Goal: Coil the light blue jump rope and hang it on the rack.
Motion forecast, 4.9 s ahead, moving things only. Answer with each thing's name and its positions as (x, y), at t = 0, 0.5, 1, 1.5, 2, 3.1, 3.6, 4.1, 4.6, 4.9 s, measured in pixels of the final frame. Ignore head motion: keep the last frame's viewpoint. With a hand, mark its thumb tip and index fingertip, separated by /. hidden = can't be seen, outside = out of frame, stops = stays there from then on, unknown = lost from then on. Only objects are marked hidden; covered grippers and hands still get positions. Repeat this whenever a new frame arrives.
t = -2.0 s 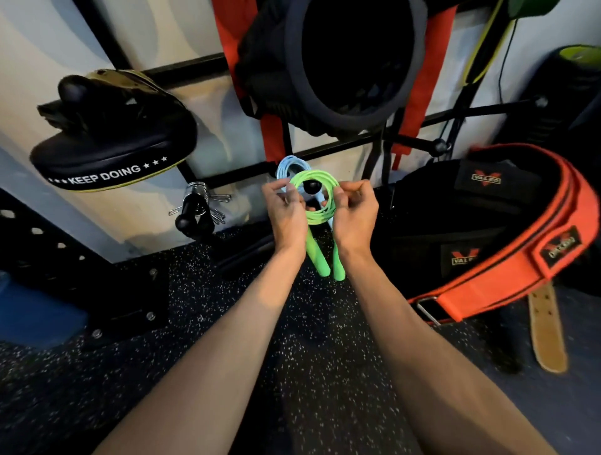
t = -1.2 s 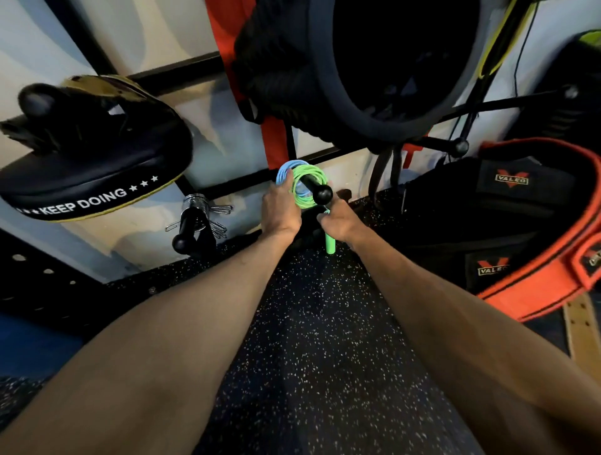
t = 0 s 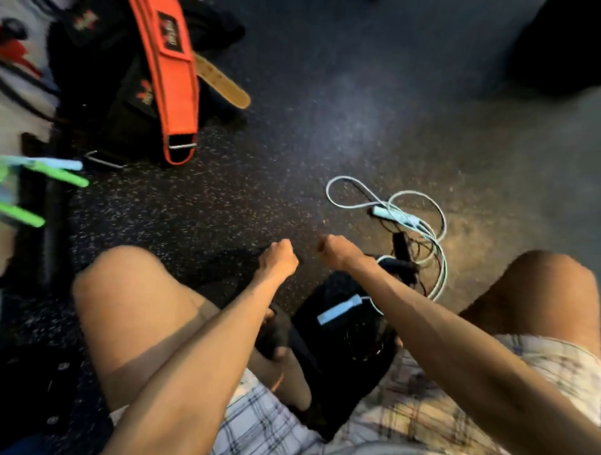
light blue jump rope: (399, 223) (405, 237) (420, 252) (427, 261) (423, 264) (360, 277) (361, 272) (354, 250) (361, 258) (372, 289)
left hand: (292, 254)/(291, 252) (345, 301)/(344, 293) (350, 291)/(355, 284) (397, 273)/(403, 276) (446, 239)/(451, 267) (371, 238)/(375, 252) (383, 256)/(362, 292) (347, 197)/(373, 204) (379, 223)/(387, 232) (404, 260)/(398, 280)
right hand: (325, 257)/(326, 259) (362, 306)/(359, 303) (372, 295)/(369, 283) (429, 271)/(425, 272) (448, 250)/(440, 258) (390, 267)/(382, 271) (425, 220)/(412, 216) (376, 284)/(386, 281) (384, 301)/(386, 303) (422, 277)/(415, 285)

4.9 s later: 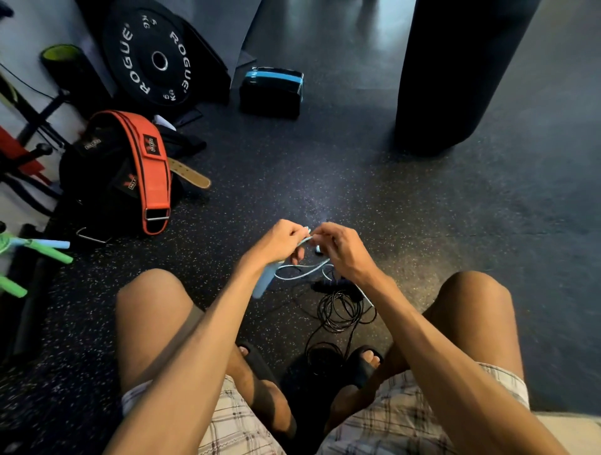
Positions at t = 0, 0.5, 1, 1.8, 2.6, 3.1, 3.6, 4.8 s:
light blue jump rope: (293, 260) (311, 246) (294, 215) (295, 225) (296, 217) (269, 214) (291, 213) (283, 210)
left hand: (304, 229)/(306, 246) (314, 222)/(320, 240) (277, 179)/(298, 189) (296, 210)/(302, 223) (283, 189)/(294, 201) (265, 187)/(278, 190) (286, 199)/(292, 215) (263, 180)/(263, 201)
right hand: (315, 235)/(315, 244) (323, 213)/(327, 225) (320, 257)/(329, 259) (318, 230)/(316, 238) (317, 231)/(318, 245) (311, 260)/(316, 264) (300, 207)/(300, 221) (305, 264)/(313, 243)

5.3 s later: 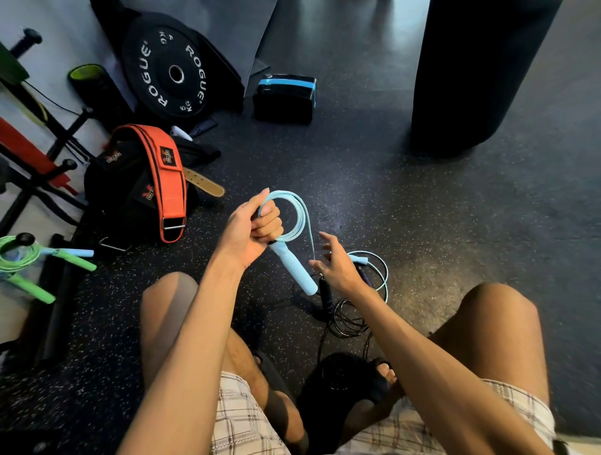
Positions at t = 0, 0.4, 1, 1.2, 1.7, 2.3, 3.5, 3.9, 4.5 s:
light blue jump rope: (287, 223) (275, 212) (264, 212) (279, 225) (306, 245) (277, 205) (286, 221) (296, 222) (281, 200)
left hand: (269, 193)/(261, 215) (254, 186)/(268, 195) (269, 209)/(274, 218) (281, 221)/(285, 231) (300, 225)/(308, 242) (253, 183)/(266, 194) (290, 204)/(295, 216) (290, 190)/(281, 218) (258, 177)/(269, 186)
right hand: (310, 262)/(315, 243) (312, 283)/(314, 281) (303, 250)/(304, 261) (304, 226)/(307, 243) (323, 189)/(322, 211) (328, 252)/(331, 279) (315, 189)/(308, 206) (326, 174)/(318, 188) (326, 265)/(336, 262)

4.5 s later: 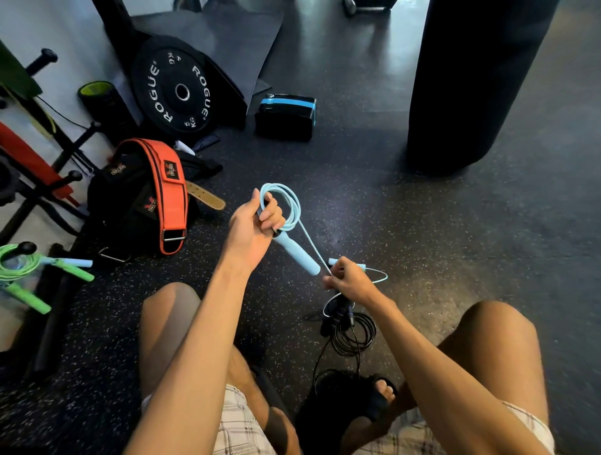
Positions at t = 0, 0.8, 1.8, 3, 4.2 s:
light blue jump rope: (282, 214) (267, 223) (308, 243) (266, 225) (304, 238)
left hand: (261, 191)/(271, 200) (270, 209)/(275, 212) (298, 219)/(297, 236) (264, 208)/(271, 215) (296, 212)/(299, 228)
right hand: (325, 278)/(334, 275) (300, 254)/(297, 269) (321, 214)/(324, 229) (297, 253)/(296, 266) (327, 223)/(327, 236)

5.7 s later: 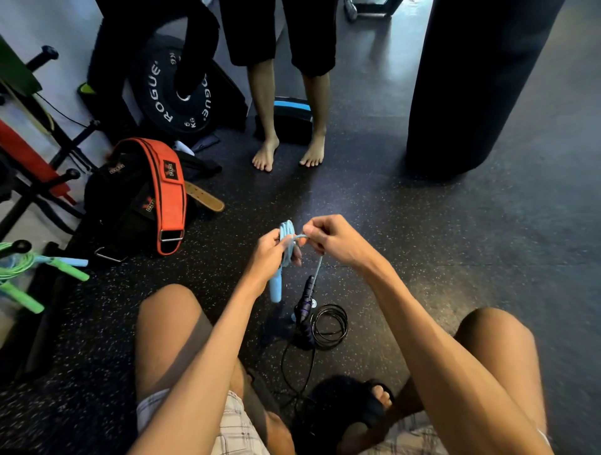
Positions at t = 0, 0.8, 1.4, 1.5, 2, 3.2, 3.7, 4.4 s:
light blue jump rope: (286, 246) (313, 252) (287, 221) (288, 227) (281, 209) (299, 253) (263, 242) (187, 247)
left hand: (291, 238)/(299, 240) (309, 224)/(312, 246) (278, 194)/(278, 217) (283, 200)/(276, 224) (262, 187)/(275, 203) (297, 224)/(292, 248) (246, 223)/(245, 243) (149, 246)/(175, 245)
right hand: (305, 226)/(305, 243) (323, 226)/(319, 239) (304, 283)/(310, 261) (298, 271)/(304, 244) (300, 286)/(302, 286) (307, 214)/(308, 226) (283, 221)/(268, 241) (192, 236)/(190, 238)

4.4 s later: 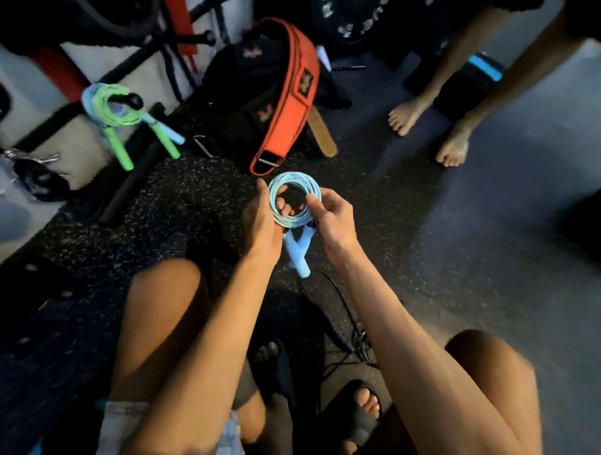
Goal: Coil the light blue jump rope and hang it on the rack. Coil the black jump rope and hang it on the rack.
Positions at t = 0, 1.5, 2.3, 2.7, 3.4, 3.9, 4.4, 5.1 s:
light blue jump rope: (295, 203) (137, 112) (120, 111) (133, 125) stops
black jump rope: (357, 338) (357, 338) (357, 338) (357, 338) (357, 338) (375, 332) (386, 336) (392, 348)
left hand: (258, 182)/(284, 194) (115, 102)/(111, 96) (119, 139)/(102, 117) (195, 195)/(194, 199) (321, 263)/(317, 266) (323, 331)/(337, 315) (356, 327)/(365, 316) (374, 281)/(368, 286)
right hand: (308, 195)/(303, 194) (152, 91)/(152, 94) (172, 136)/(165, 129) (231, 182)/(233, 192) (355, 271)/(355, 278) (363, 342)/(361, 342) (383, 342)/(383, 340) (410, 335)/(399, 346)

